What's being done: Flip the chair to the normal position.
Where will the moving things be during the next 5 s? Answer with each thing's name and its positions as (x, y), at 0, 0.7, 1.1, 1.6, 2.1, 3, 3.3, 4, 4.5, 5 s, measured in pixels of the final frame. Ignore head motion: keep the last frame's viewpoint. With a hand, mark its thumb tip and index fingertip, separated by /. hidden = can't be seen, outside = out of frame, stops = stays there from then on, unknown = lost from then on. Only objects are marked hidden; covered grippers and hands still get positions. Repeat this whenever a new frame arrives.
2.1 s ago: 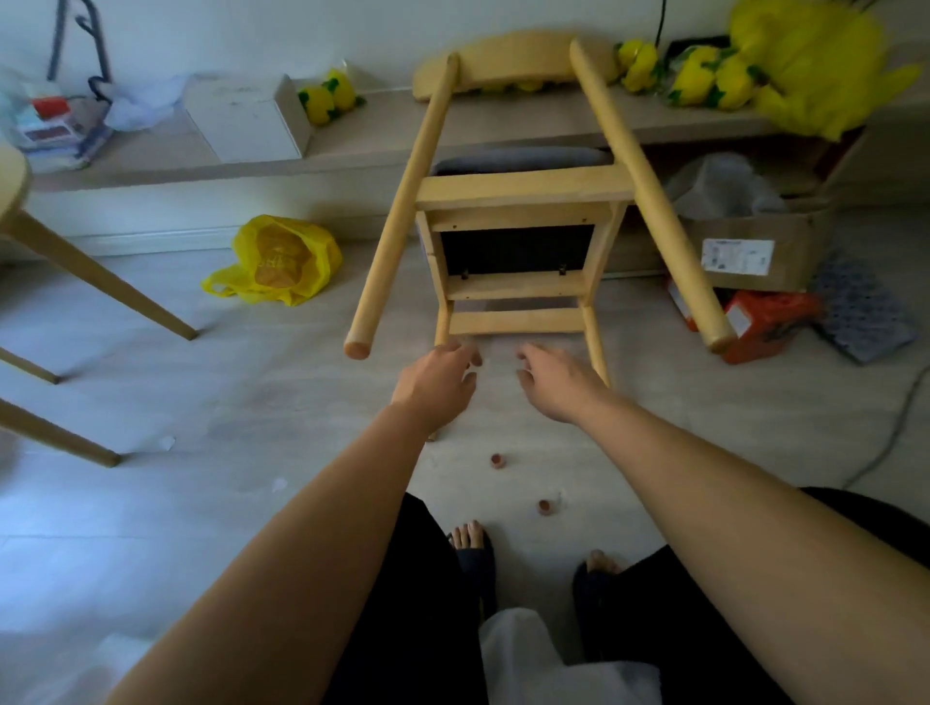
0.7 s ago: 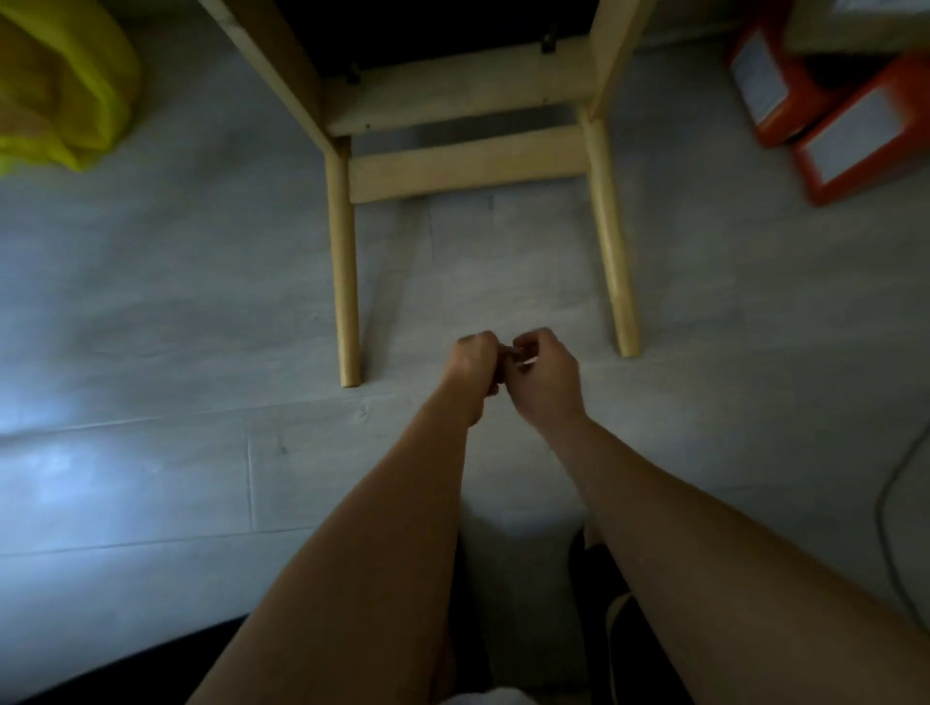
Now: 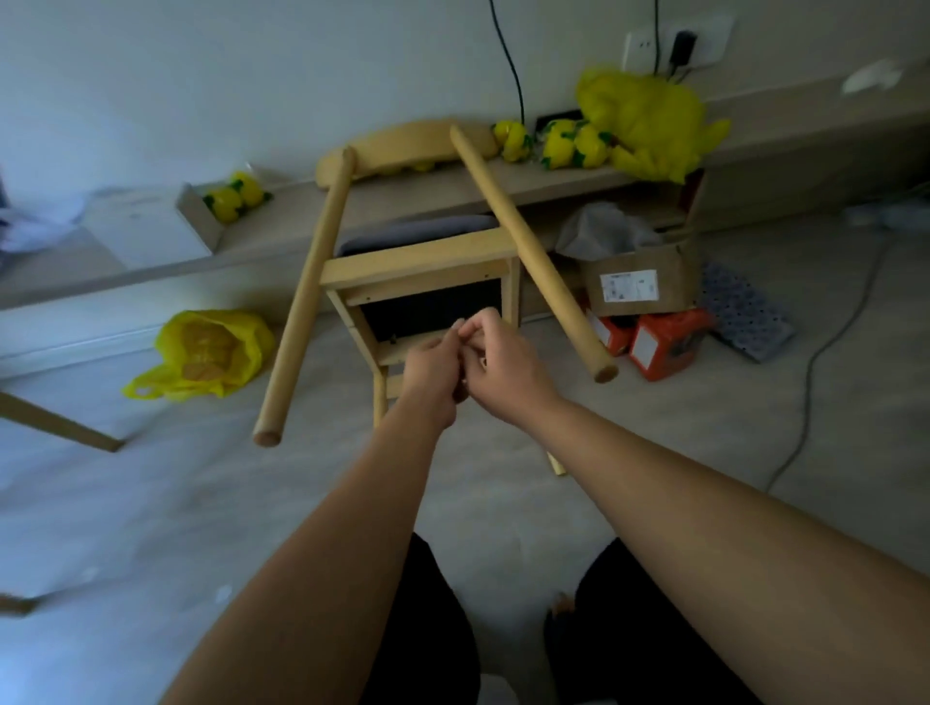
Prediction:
wooden chair with grey seat: (429, 283) (429, 283) (432, 271) (436, 265) (432, 267) (401, 260) (368, 266) (363, 253) (353, 263) (365, 266)
left hand: (464, 326)/(478, 340) (463, 311)/(477, 332) (471, 332)/(489, 331) (424, 329)/(414, 334) (288, 395)/(258, 404) (239, 429)/(239, 436) (254, 416)/(268, 420) (365, 317)/(340, 316) (281, 367)/(263, 372) (217, 412)/(195, 419)
right hand: (461, 342)/(462, 336) (552, 337)/(577, 340) (542, 326)/(556, 353) (559, 332)/(560, 336) (535, 329)/(542, 334) (421, 321)/(438, 327) (364, 356)/(388, 345) unknown

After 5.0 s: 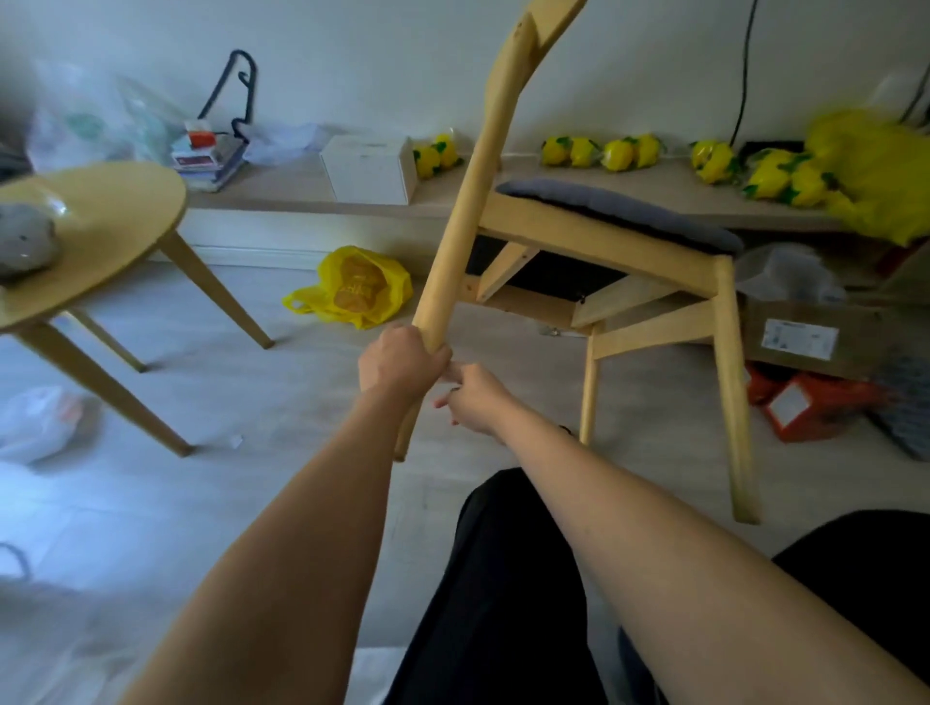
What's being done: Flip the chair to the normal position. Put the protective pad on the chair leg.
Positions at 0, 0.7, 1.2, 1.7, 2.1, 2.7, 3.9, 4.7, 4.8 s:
wooden chair with grey seat: (581, 254) (589, 266) (577, 287) (572, 286) (581, 282) stops
left hand: (442, 348)/(416, 348) (460, 407)/(444, 421) (453, 419)/(417, 425) (468, 401)/(424, 392) (605, 323)/(598, 322) (767, 321)/(759, 361) (704, 333)/(710, 338) (696, 313)/(691, 317) (703, 310)/(695, 311)
right hand: (448, 398)/(432, 368) (528, 397)/(521, 364) (508, 400)/(506, 379) (523, 409)/(522, 389) (610, 350)/(601, 328) (747, 351)/(724, 352) (726, 334)/(714, 334) (713, 315)/(736, 321) (717, 309)/(743, 319)

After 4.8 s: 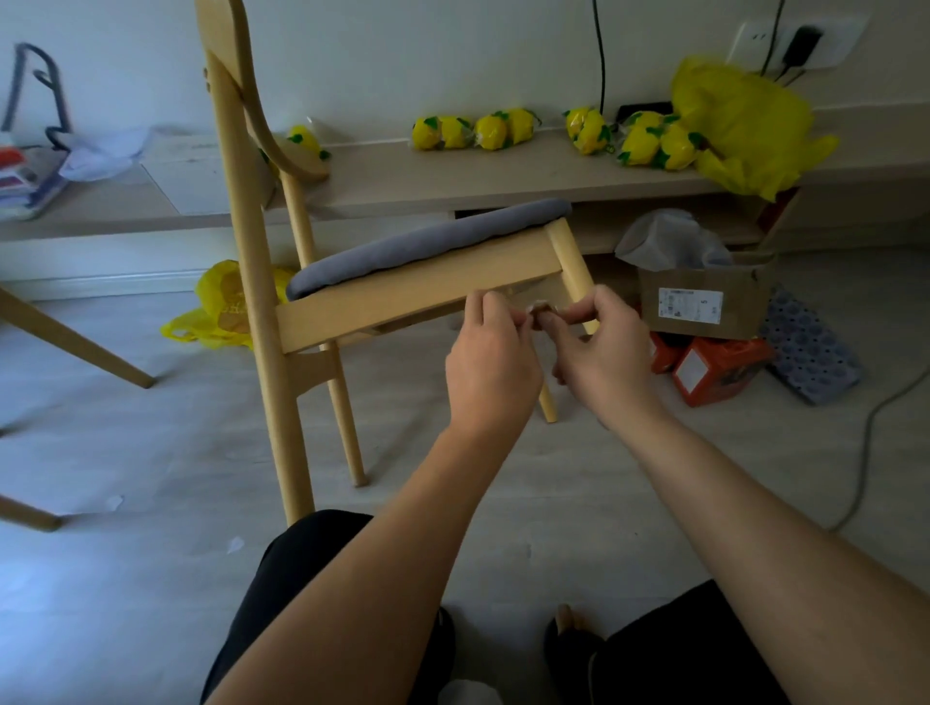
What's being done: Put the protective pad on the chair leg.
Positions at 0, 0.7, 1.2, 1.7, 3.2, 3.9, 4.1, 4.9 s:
small brown chair leg pad: (538, 313) (528, 307) (527, 319) (528, 332) (556, 327) (556, 354) (548, 361) (533, 393)
left hand: (520, 315)/(514, 317) (523, 319)/(524, 325) (526, 326)/(508, 318) (523, 328)/(534, 313) (560, 340)/(539, 342) (560, 364)/(553, 358) (550, 359)/(545, 361) (504, 376)/(509, 375)
right hand: (540, 310)/(565, 321) (543, 325)/(539, 300) (541, 333)/(532, 312) (536, 344)/(535, 335) (563, 321)/(575, 314) (556, 354)/(552, 350) (549, 358)/(547, 353) (531, 388)/(526, 393)

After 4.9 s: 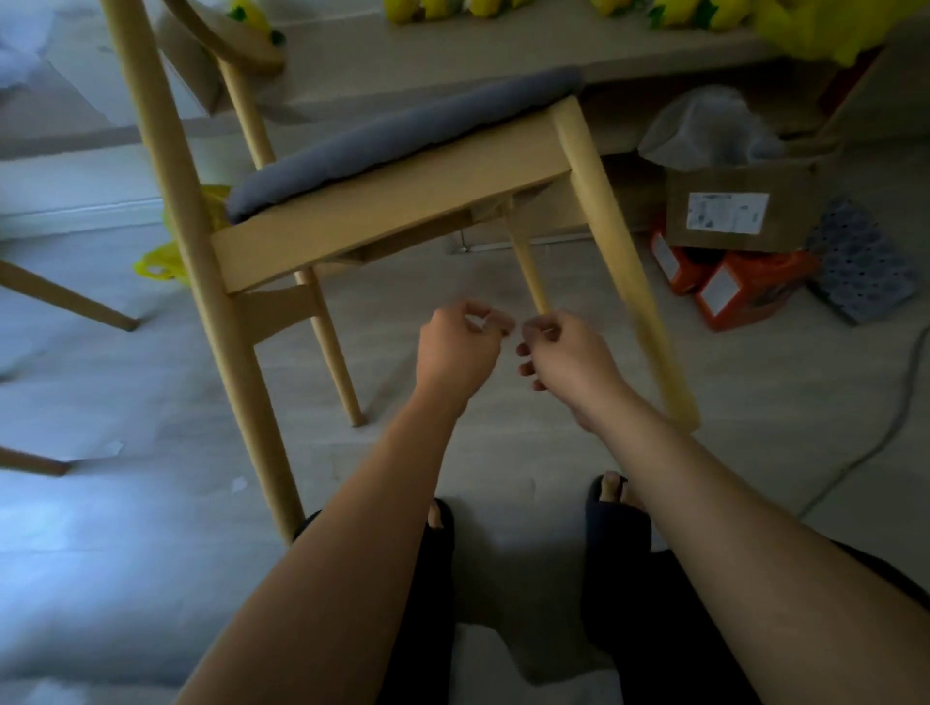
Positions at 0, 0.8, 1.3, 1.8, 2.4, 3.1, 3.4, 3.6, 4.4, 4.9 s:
small brown chair leg pad: (532, 330) (550, 368) (759, 421) (794, 504) (746, 474) (707, 441) (695, 437) (696, 430) stops
left hand: (497, 311)/(502, 310) (550, 368)/(549, 361) (743, 420)/(722, 415) (771, 495)/(765, 488) (730, 471)/(715, 472) (710, 441)/(725, 461) (700, 444)/(719, 459) (697, 438)/(711, 450) (678, 435)/(704, 452) (684, 433)/(708, 451)
right hand: (530, 324)/(524, 330) (562, 372)/(548, 362) (758, 426)/(744, 404) (783, 484)/(768, 493) (734, 465)/(749, 493) (707, 429)/(706, 456) (707, 449)/(698, 459) (701, 422)/(695, 451) (693, 417)/(684, 436) (691, 416)/(687, 443)

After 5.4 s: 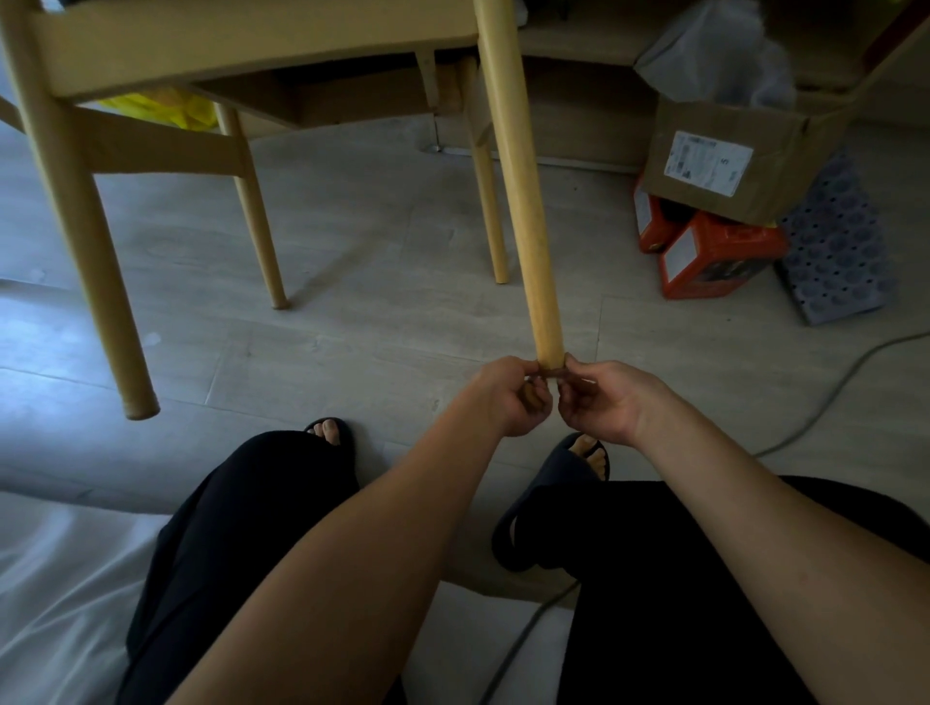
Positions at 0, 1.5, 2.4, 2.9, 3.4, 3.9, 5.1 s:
wooden chair with grey seat: (276, 41) (276, 41) (276, 41) (276, 41) (276, 41) (257, 15) (258, 15)
small brown chair leg pad: (552, 371) (539, 359) (533, 358) (534, 357) (533, 358) (533, 356) (534, 371)
left hand: (545, 373)/(555, 380) (512, 354)/(513, 354) (501, 355)/(512, 351) (511, 346)/(500, 319) (472, 312)/(470, 314) (476, 304)/(489, 296) (476, 293)/(476, 291)
right hand: (557, 360)/(551, 371) (549, 346)/(561, 346) (556, 360)/(540, 352) (549, 350)/(546, 347) (558, 314)/(547, 325) (524, 367)/(529, 323) (494, 287)/(511, 272)

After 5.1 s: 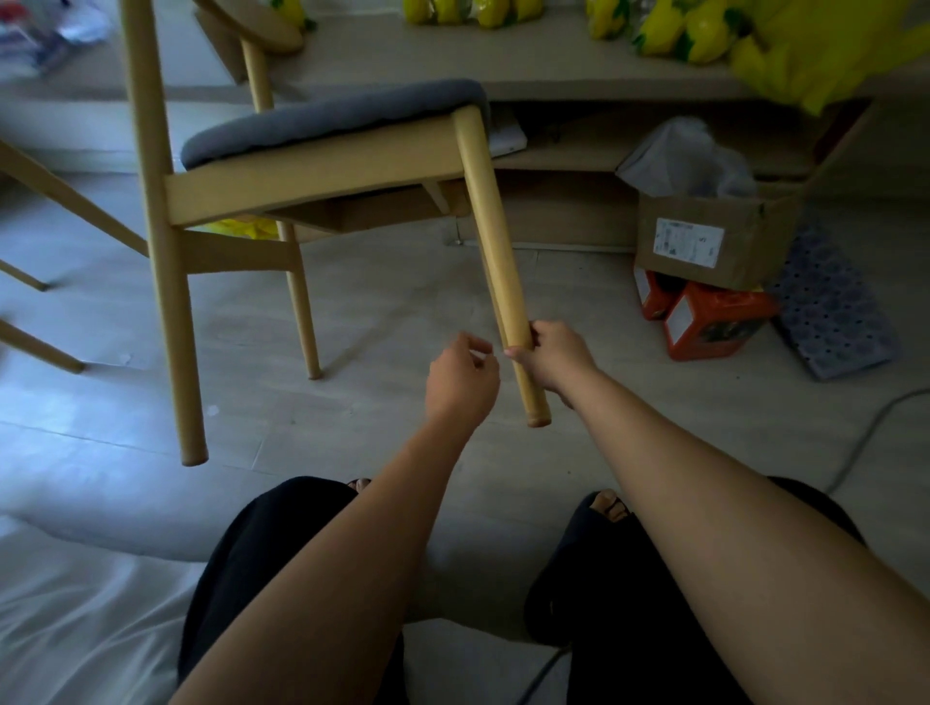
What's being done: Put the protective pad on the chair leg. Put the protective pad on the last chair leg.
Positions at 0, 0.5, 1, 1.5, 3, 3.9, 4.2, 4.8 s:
wooden chair with grey seat: (327, 167) (334, 179) (332, 188) (336, 186) (301, 356) (380, 339) (407, 348) (444, 299)
left hand: (487, 354)/(487, 352) (545, 401)/(524, 423) (545, 438)/(526, 433) (538, 392)/(520, 404) (439, 368)/(402, 387) (450, 461)/(446, 359) (441, 446)/(485, 378) (435, 380)/(361, 383)
right hand: (502, 349)/(517, 337) (506, 350)/(518, 332) (504, 351)/(518, 329) (499, 343)/(515, 326) (473, 295)/(492, 325) (482, 301)/(511, 314) (548, 325)/(571, 345) (583, 313)/(604, 338)

